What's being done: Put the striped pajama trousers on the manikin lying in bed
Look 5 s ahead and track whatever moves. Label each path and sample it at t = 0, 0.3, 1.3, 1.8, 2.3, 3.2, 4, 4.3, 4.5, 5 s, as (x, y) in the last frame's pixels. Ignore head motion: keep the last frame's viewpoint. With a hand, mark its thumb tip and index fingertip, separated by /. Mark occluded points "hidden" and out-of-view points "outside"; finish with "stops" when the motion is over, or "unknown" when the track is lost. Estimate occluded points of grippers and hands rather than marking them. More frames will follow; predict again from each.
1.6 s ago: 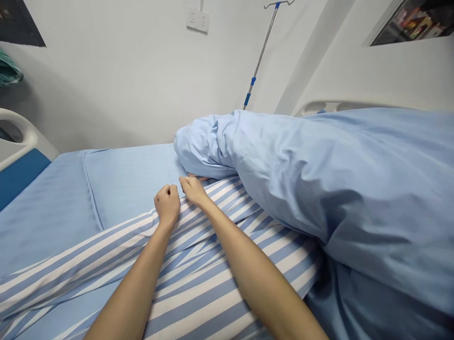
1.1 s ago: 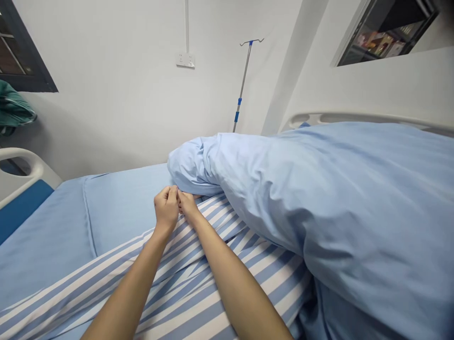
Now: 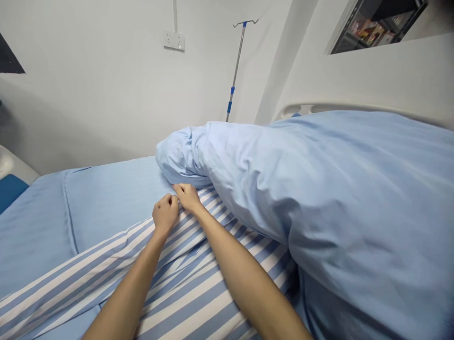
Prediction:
blue and white striped pajama trousers: (170, 274) (175, 268) (178, 268) (178, 269) (166, 280) (147, 284) (98, 306) (66, 333) (76, 325) (87, 317)
left hand: (173, 198)/(173, 207) (175, 181)/(177, 189) (188, 184)/(191, 191) (196, 184)/(198, 189) (194, 184)/(195, 187) outside outside outside outside outside
right hand: (175, 186)/(179, 197) (181, 179)/(182, 191) (194, 176)/(191, 186) unknown

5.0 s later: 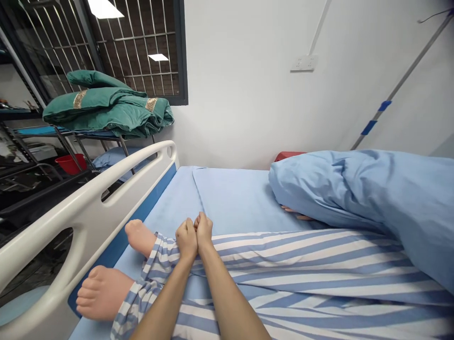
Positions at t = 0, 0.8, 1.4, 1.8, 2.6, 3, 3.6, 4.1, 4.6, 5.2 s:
blue and white striped pajama trousers: (259, 288) (267, 292) (283, 290) (278, 291) (279, 297) (278, 297) (277, 296) (278, 297) (286, 290) (283, 289)
left hand: (190, 216)/(194, 228) (201, 226)/(201, 227) (212, 206)/(214, 218) (215, 217)/(218, 224) (220, 221)/(222, 226) (220, 222)/(222, 228) (221, 221)/(223, 228) (220, 221)/(221, 226) (223, 212)/(225, 221) (227, 214)/(231, 222)
right hand: (200, 212)/(200, 222) (206, 216)/(204, 228) (218, 211)/(217, 222) (223, 210)/(224, 222) unknown

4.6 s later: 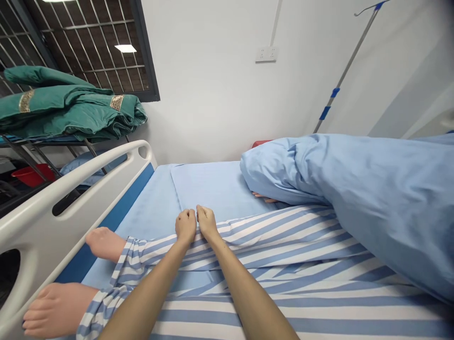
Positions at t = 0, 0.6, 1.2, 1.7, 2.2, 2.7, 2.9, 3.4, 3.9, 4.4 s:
blue and white striped pajama trousers: (245, 270) (243, 269) (243, 269) (260, 277) (260, 276) (256, 275) (259, 275) (279, 283) (272, 278) (270, 279)
left hand: (191, 209)/(194, 216) (196, 210)/(201, 216) (196, 210)/(201, 217) (205, 207)/(207, 217) (217, 208)/(221, 215) (222, 211)/(222, 216) (221, 211)/(222, 217) (234, 204)/(233, 215) (236, 207)/(240, 215) (240, 213)/(238, 212)
right hand: (199, 205)/(200, 218) (201, 204)/(203, 215) (213, 199)/(216, 213) (216, 203)/(218, 215) (225, 200)/(226, 209) (224, 198)/(227, 209) (229, 200)/(233, 212) (241, 197)/(242, 209) (246, 195)/(247, 207) (240, 198)/(238, 208)

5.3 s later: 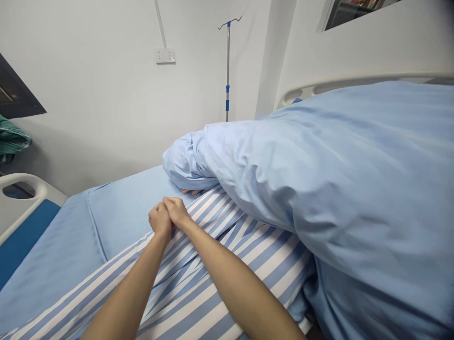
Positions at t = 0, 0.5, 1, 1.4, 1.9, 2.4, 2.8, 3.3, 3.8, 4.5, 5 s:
blue and white striped pajama trousers: (192, 277) (187, 278) (196, 271) (195, 272) (188, 270) (187, 274) (189, 276) (191, 276) (192, 279) (189, 284) (147, 307)
left hand: (161, 200)/(168, 206) (165, 209)/(169, 210) (167, 207)/(174, 211) (171, 188)/(178, 194) (178, 193)/(185, 199) (184, 193)/(187, 199) (187, 191)/(190, 196) unknown
right hand: (165, 197)/(167, 207) (163, 195)/(167, 204) (172, 198)/(175, 209) (178, 188)/(180, 199) (181, 188)/(181, 198) (187, 185)/(186, 193) (190, 182)/(191, 191) (205, 175)/(204, 182) (206, 174)/(203, 181) (203, 181)/(202, 187) (176, 197)/(179, 202)

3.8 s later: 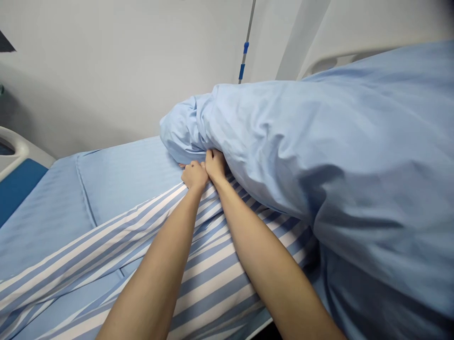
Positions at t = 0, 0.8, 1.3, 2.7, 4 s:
left hand: (200, 162)/(198, 166) outside (15, 259)/(32, 261) (44, 244)/(58, 246) (124, 196)/(127, 204)
right hand: (208, 146)/(203, 154) (203, 155)/(201, 162) (170, 170)/(174, 175) (42, 219)/(50, 234) (108, 180)/(118, 196)

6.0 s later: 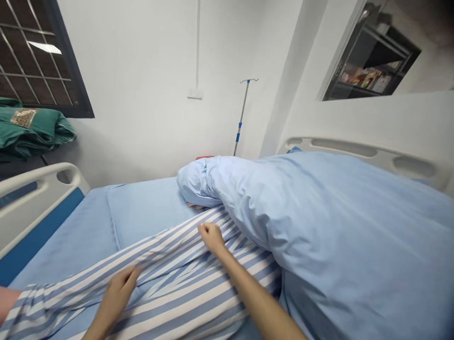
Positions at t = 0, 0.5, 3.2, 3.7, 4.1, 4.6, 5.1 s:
right hand: (200, 225)/(206, 236) (123, 301)/(122, 319) (116, 330)/(119, 334) (117, 329)/(119, 333) (121, 323)/(118, 331) (123, 317)/(120, 333) outside

